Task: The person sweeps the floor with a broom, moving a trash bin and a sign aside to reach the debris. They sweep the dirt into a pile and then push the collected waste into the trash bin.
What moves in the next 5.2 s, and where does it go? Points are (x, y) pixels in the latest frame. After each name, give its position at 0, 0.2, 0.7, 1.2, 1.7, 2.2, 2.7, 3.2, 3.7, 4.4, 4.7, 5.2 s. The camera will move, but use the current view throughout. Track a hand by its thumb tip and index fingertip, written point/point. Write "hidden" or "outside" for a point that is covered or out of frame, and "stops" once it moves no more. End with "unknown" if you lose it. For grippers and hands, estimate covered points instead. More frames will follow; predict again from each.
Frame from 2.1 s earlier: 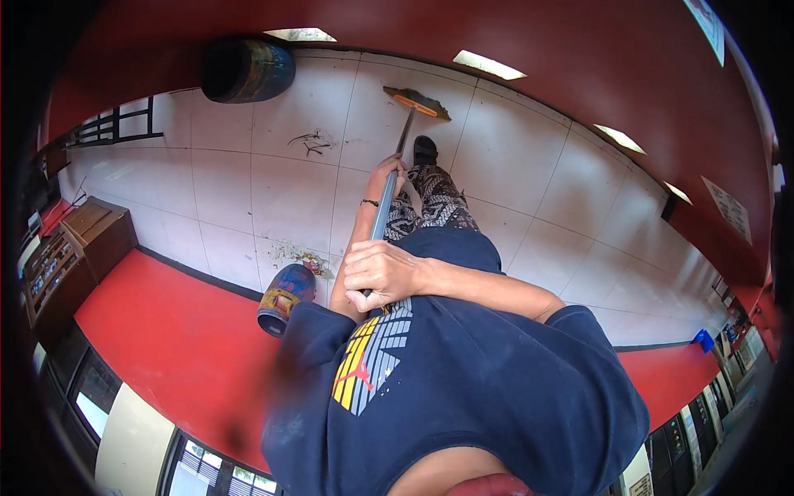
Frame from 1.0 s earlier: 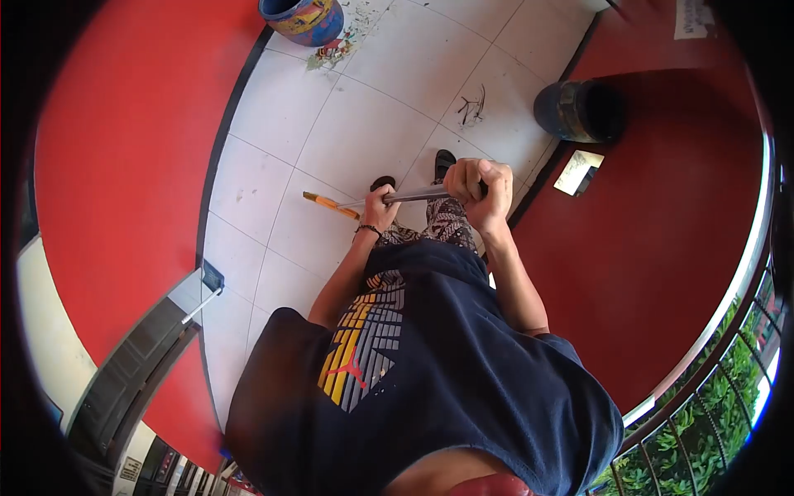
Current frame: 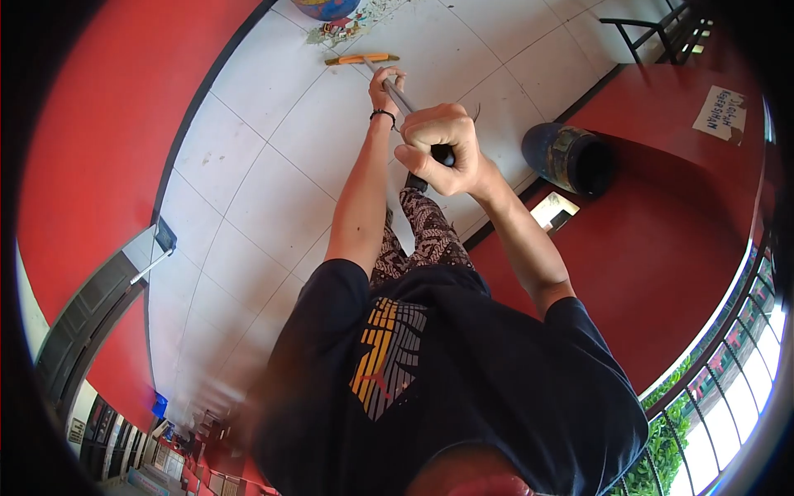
broom with orange head and gray-blue handle: (388, 84) (436, 80) (484, 125) (436, 28) (504, 69) (413, 91) (308, 2) (222, 81) (254, 70) (223, 29) (227, 82) outside
left hand: (402, 76)/(399, 74) (461, 91)/(450, 86) (505, 144)/(497, 132) (453, 47)/(454, 44) (493, 78)/(501, 74) (429, 103)/(435, 93) (353, 18)/(361, 10) (280, 78)/(276, 80) (294, 77)/(292, 70) (279, 35)/(281, 26) (261, 91)/(265, 81) (311, 7)/outside
right hand: (402, 151)/(446, 151) (586, 131)/(578, 174) (500, 59)/(499, 79) outside (628, 108)/(624, 140) (393, 21)/(419, 50) outside outside/(224, 7) outside outside (212, 8)/(218, 19) outside

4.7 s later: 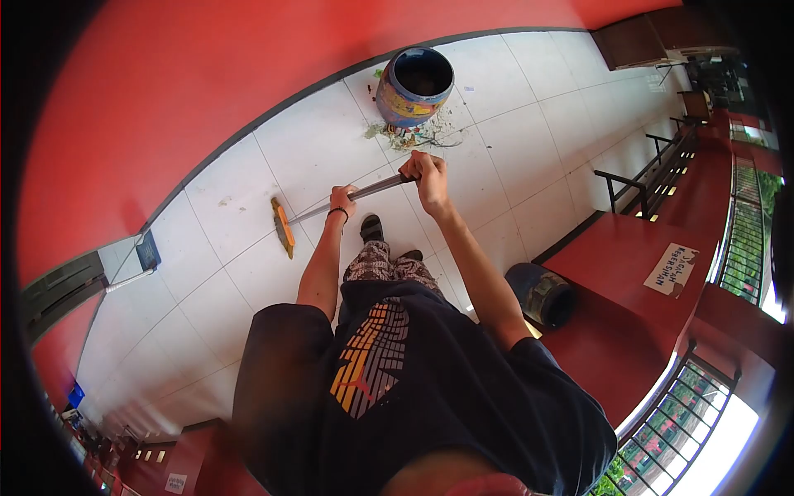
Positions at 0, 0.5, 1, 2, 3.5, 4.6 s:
broom with orange head and gray-blue handle: (351, 197) (423, 143) (405, 176) (563, 285) (569, 302) (576, 154)
left hand: (350, 199)/(357, 191) (432, 153)/(438, 141) (416, 181)/(413, 178) (538, 281)/(532, 274) (540, 301)/(535, 295) (548, 162)/(541, 158)
right hand: (414, 152)/(420, 174) (517, 116)/(518, 137) (509, 136)/(518, 168) (608, 353)/(601, 355) (597, 344)/(593, 352) (625, 171)/(626, 186)

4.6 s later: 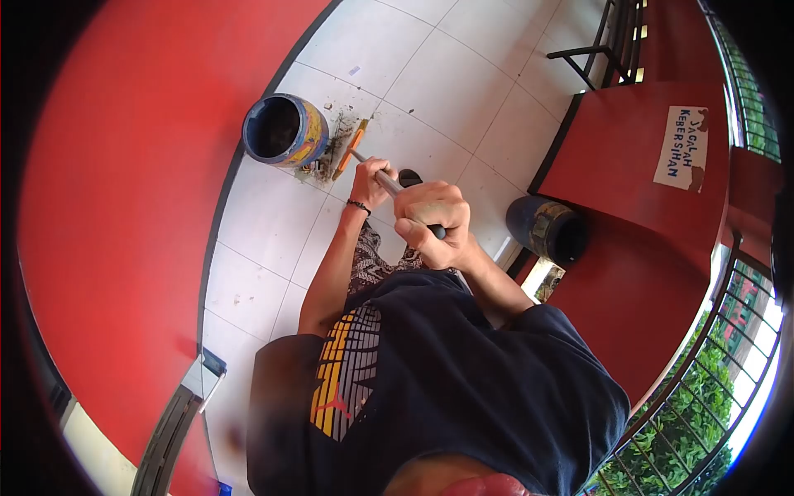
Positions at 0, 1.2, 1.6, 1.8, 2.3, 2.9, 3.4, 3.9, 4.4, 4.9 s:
broom with orange head and gray-blue handle: (381, 177) (355, 96) (368, 162) (330, 232) (281, 164) (346, 165) (417, 10) (397, 2) outside outside
left hand: (394, 171)/(381, 176) (371, 95)/(362, 101) (400, 141)/(389, 157) (356, 203)/(354, 220) (315, 139)/(304, 138) (369, 172)/(361, 178) (425, 75)/(419, 79) (436, 44)/(430, 49) outside/(437, 4) outside
right hand: (402, 220)/(429, 231) (375, 58)/(404, 65) (440, 124)/(478, 127) (314, 176)/(351, 175) (263, 90)/(272, 101) (360, 83)/(398, 90) outside (313, 22)/(325, 22) outside unknown

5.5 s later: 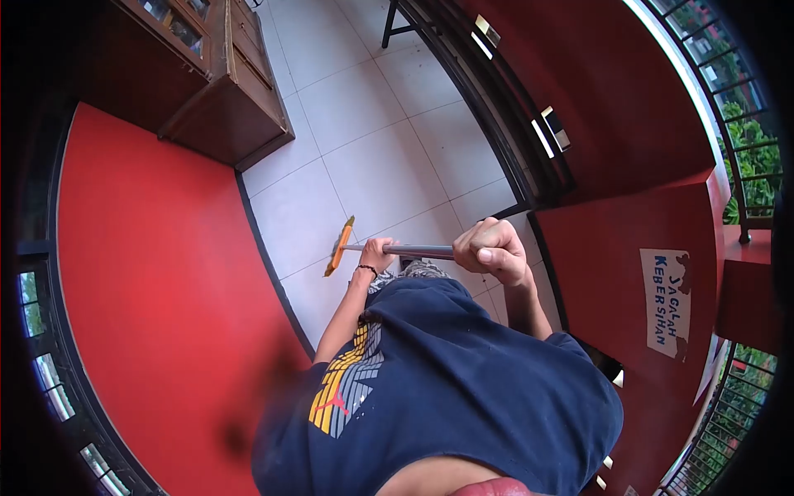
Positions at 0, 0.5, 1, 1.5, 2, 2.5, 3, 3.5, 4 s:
broom with orange head and gray-blue handle: (382, 249) (349, 89) (394, 66) (406, 66) (401, 110) (420, 86) (433, 138) (397, 111) (412, 105)
left hand: (398, 242)/(388, 249) (369, 114)/(361, 117) (388, 94)/(388, 96) (397, 77)/(402, 78) (367, 126)/(368, 127) (410, 100)/(419, 99) (407, 148)/(412, 151) (370, 126)/(371, 124) (395, 122)/(399, 123)
right hand: (485, 246)/(498, 261) (411, 77)/(398, 66) (378, 101)/(381, 110) (374, 89)/(372, 95) (324, 135)/(318, 139) (381, 113)/(375, 119) (361, 149)/(354, 150) (320, 142)/(314, 146) (365, 131)/(358, 137)

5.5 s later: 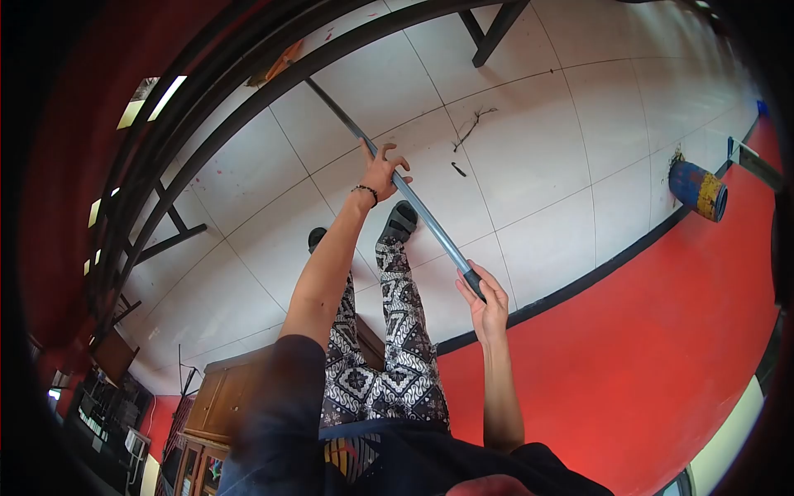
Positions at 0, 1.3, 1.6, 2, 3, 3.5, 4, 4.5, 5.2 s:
broom with orange head and gray-blue handle: (372, 149) (508, 217) (653, 217) (681, 239) (516, 143) (595, 261) (585, 290) (657, 273) (756, 204)
left hand: (409, 178)/(405, 170) (515, 244)/(504, 236) (640, 253)/(635, 242) (657, 280)/(651, 273) (521, 203)/(517, 197) (586, 312)/(586, 309) (567, 290)/(563, 284) (626, 258)/(620, 256) (708, 195)/(707, 189)
right hand: (483, 281)/(473, 266) (685, 344)/(662, 355) (729, 405)/(712, 408) unknown

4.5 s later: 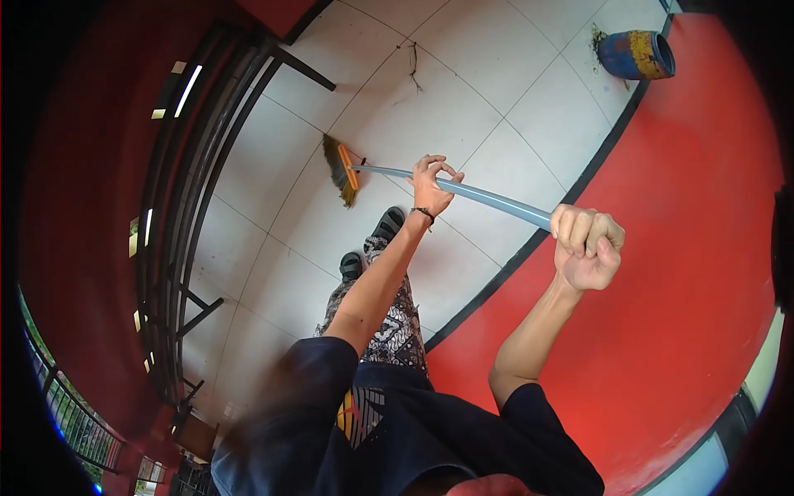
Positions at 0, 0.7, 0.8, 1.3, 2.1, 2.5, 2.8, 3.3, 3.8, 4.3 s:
broom with orange head and gray-blue handle: (432, 181) (450, 6) outside outside outside (594, 10) (649, 25) (593, 26) (677, 24) hidden
left hand: (460, 178)/(451, 180) (468, 55)/(459, 53) (439, 31)/(440, 30) (471, 1)/outside (487, 22)/(484, 21) (596, 49)/(589, 48) (645, 58)/(640, 57) (565, 58)/(561, 58) (661, 55)/(655, 51) outside
right hand: (595, 239)/(593, 253) (746, 132)/(738, 183) (688, 41)/(692, 76) outside outside unknown

